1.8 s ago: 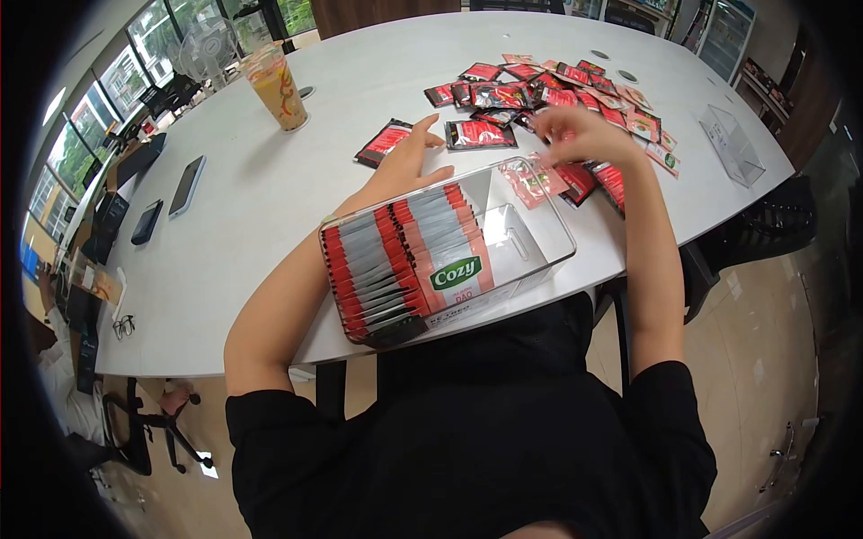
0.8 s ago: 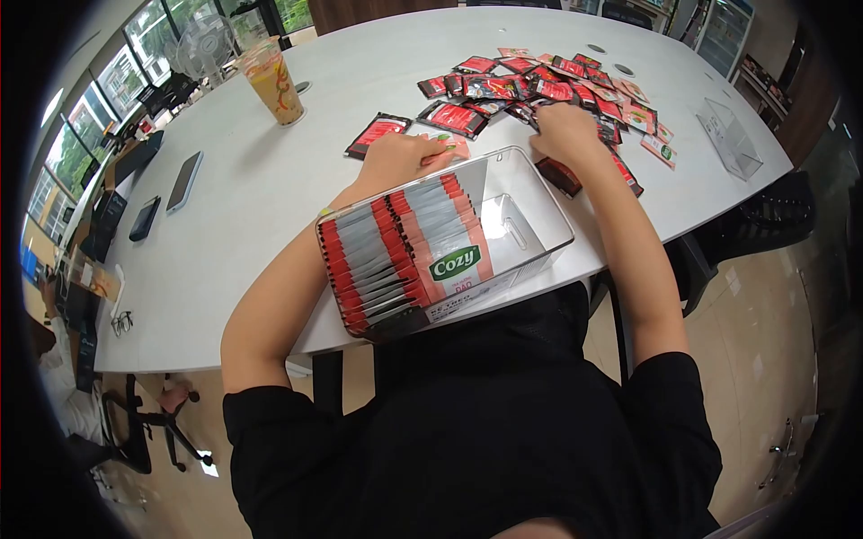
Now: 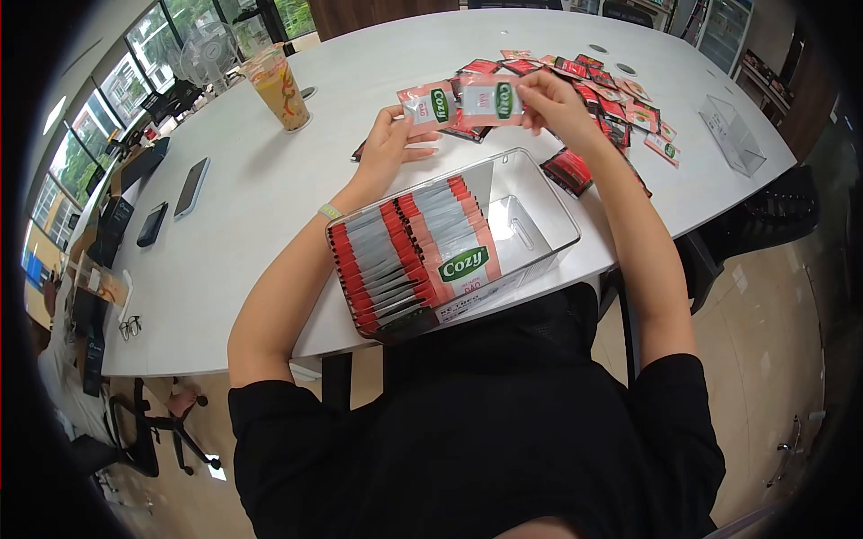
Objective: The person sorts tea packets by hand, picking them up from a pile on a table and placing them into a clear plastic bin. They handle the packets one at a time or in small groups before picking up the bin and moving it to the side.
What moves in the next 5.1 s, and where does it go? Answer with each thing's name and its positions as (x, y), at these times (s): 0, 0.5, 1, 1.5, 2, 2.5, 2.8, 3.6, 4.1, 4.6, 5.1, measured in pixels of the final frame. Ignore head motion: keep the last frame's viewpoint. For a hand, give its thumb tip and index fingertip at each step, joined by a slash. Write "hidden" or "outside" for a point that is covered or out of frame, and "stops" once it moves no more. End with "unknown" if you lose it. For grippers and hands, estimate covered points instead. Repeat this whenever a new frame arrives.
stack of pink Cozy tea packets: (427, 106) (440, 136) (409, 122) (399, 115) (443, 139) (436, 130) (438, 141) (427, 140) (444, 155) (423, 142) (426, 142)
pink Cozy tea packet: hidden hidden hidden hidden hidden hidden hidden hidden (640, 89) (632, 89) (607, 74)
left hand: (405, 112)/(412, 110) (435, 144)/(433, 122) (421, 131)/(395, 98) (417, 123)/(398, 96) (461, 163)/(461, 109) (448, 155)/(438, 100) (458, 164)/(439, 113) (455, 160)/(432, 103) (462, 163)/(448, 116) (457, 155)/(434, 107) (456, 159)/(437, 117)
right hand: (519, 89)/(515, 94) (478, 115)/(482, 118) (596, 101)/(597, 102) (584, 87)/(581, 76) (459, 139)/(455, 111) (602, 83)/(613, 86) (597, 96)/(609, 106) (517, 108)/(508, 101) (476, 169)/(479, 172) (634, 99)/(629, 88) (621, 79)/(617, 72)

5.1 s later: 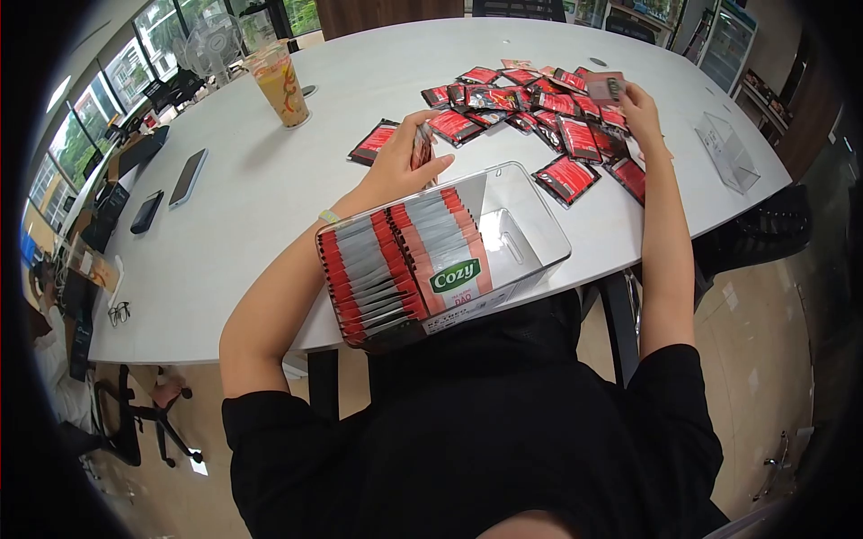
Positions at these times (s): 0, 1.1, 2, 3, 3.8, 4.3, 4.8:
pink Cozy tea packet: (657, 162) (657, 162) (657, 162) (657, 162) (636, 148) (587, 103) hidden
left hand: (451, 164)/(434, 121) (458, 178)/(448, 119) (460, 181)/(439, 115) (461, 182)/(436, 104) (457, 174)/(445, 127) (447, 157)/(434, 111) (441, 151)/(430, 105)
right hand: (619, 93)/(616, 86) (655, 146)/(674, 145) (623, 135)/(633, 143) (489, 135)/(486, 134) (629, 146)/(641, 144) (594, 106)/(585, 95) (458, 158)/(441, 151)

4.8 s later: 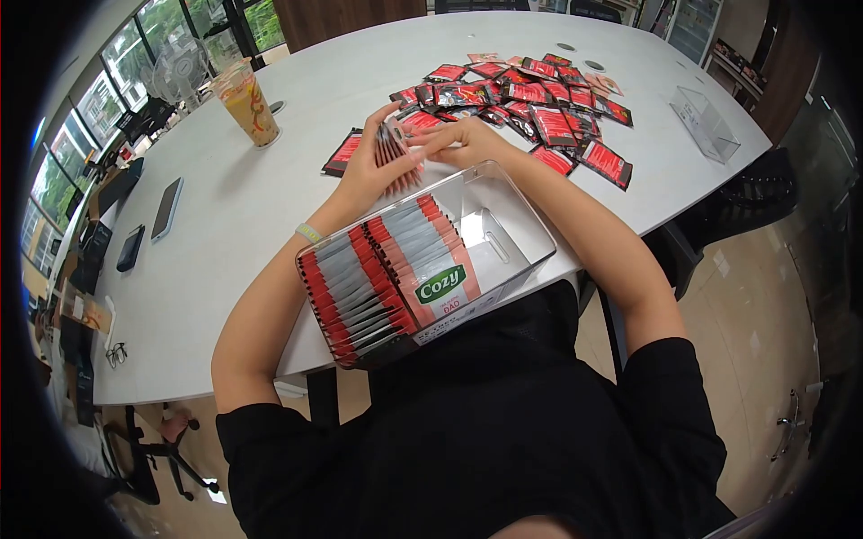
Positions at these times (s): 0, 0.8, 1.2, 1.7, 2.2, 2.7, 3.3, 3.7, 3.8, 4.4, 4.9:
stack of pink Cozy tea packets: (395, 152) (404, 153) (403, 153) (398, 148) (398, 153) (409, 158) (411, 153) (412, 148) (412, 149) (409, 155) (414, 157)
pink Cozy tea packet: hidden hidden (588, 90) (558, 64) (421, 153) hidden hidden hidden hidden hidden hidden
pink Cozy tea packet: hidden hidden hidden hidden hidden hidden (513, 142) (456, 301) (453, 293) stops
left hand: (413, 155)/(398, 109) (434, 185)/(392, 111) (432, 186)/(393, 110) (428, 174)/(381, 108) (418, 180)/(397, 107) (434, 181)/(409, 112) (435, 188)/(410, 116) (436, 188)/(409, 116) (435, 187)/(408, 116) (428, 185)/(426, 142) (432, 185)/(426, 148)
right hand: (432, 159)/(414, 154) (590, 90)/(590, 78) (580, 103)/(587, 103) (573, 73)/(569, 70) (427, 164)/(434, 154) (434, 168)/(399, 126) (535, 124)/(524, 114) (479, 288)/(476, 277) (472, 279)/(470, 257) (434, 151)/(424, 124) (479, 77)/(474, 79)

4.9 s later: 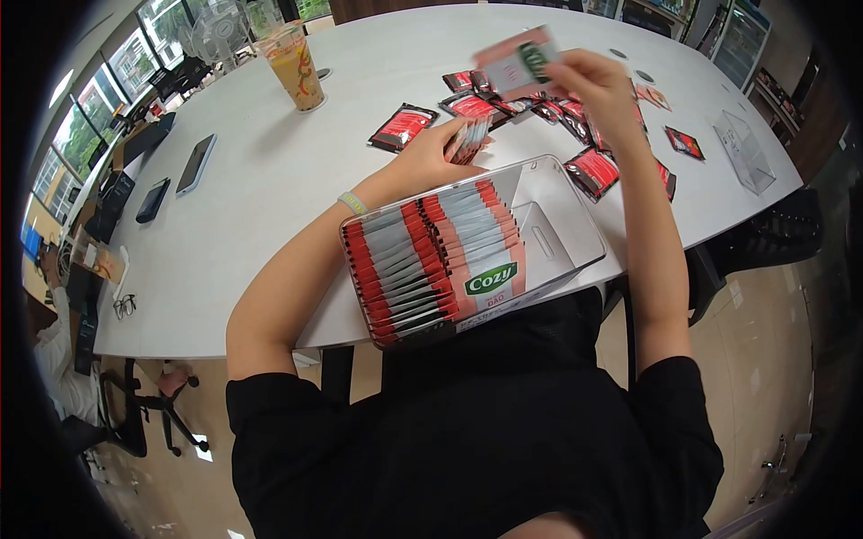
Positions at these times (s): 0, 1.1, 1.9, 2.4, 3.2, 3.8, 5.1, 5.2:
pink Cozy tea packet: (519, 63) (493, 284) hidden hidden hidden hidden hidden hidden
pink Cozy tea packet: hidden hidden hidden hidden (557, 211) (493, 278) (485, 302) (485, 300)
left hand: (484, 171)/(481, 134) (484, 170)/(479, 133) (481, 167)/(482, 130) (487, 171)/(483, 140) (484, 169)/(484, 137) (489, 167)/(486, 136) (489, 169)/(477, 151) (490, 169)/(478, 151)
right hand: (548, 70)/(542, 71) (481, 142)/(474, 113) (504, 279)/(525, 246) (508, 149)/(519, 124) (579, 215)/(575, 191) (539, 277)/(534, 256) (530, 298)/(518, 285) (529, 297)/(517, 285)

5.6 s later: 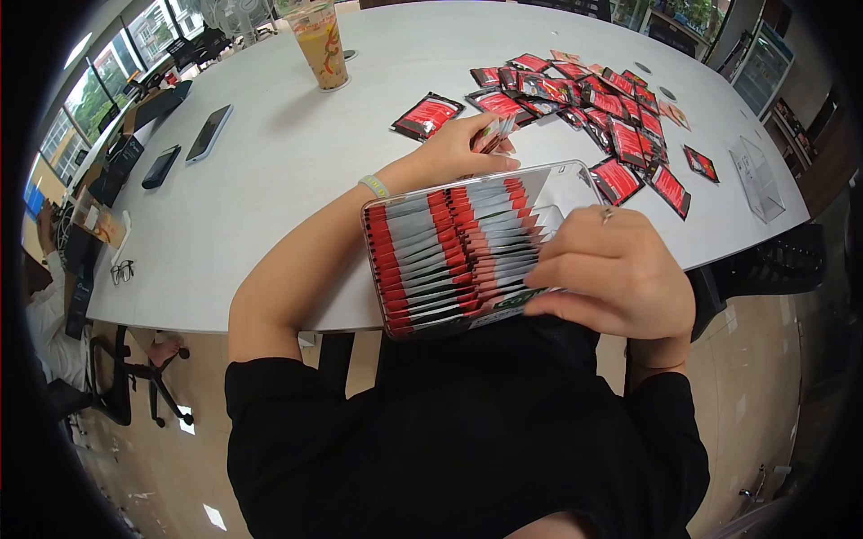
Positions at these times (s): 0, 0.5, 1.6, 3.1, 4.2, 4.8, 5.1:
right hand: (548, 316)/(540, 273) (525, 365)/(510, 207) (549, 371)/(577, 120) (552, 265)/(563, 252) (551, 278)/(557, 260) (556, 266)/(555, 249) (550, 265)/(548, 246)

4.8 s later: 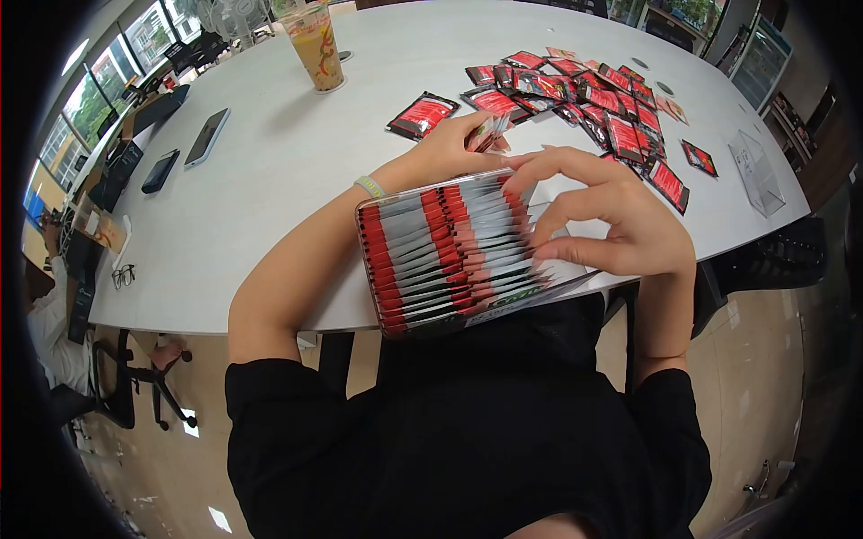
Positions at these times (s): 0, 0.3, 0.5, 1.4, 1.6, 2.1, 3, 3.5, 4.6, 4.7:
pink Cozy tea packet: hidden hidden hidden hidden hidden hidden (573, 90) (537, 185) (529, 189) hidden
pink Cozy tea packet: hidden hidden hidden hidden hidden hidden hidden hidden (574, 147) (554, 161)
left hand: (499, 165)/(505, 130) (497, 163)/(505, 130) (497, 164)/(504, 132) (498, 163)/(506, 130) (506, 164)/(499, 144) (506, 165)/(502, 137) (506, 145)/(515, 130) (506, 142)/(515, 127) (511, 155)/(516, 135) (509, 155)/(516, 136)
right hand: (550, 263)/(549, 246) (544, 262)/(541, 243) (544, 262)/(541, 241) (546, 260)/(546, 251) (554, 286)/(512, 202) (547, 196)/(509, 121) (584, 107)/(576, 101) (549, 198)/(542, 160) (599, 131)/(594, 129) (590, 149)/(587, 141)

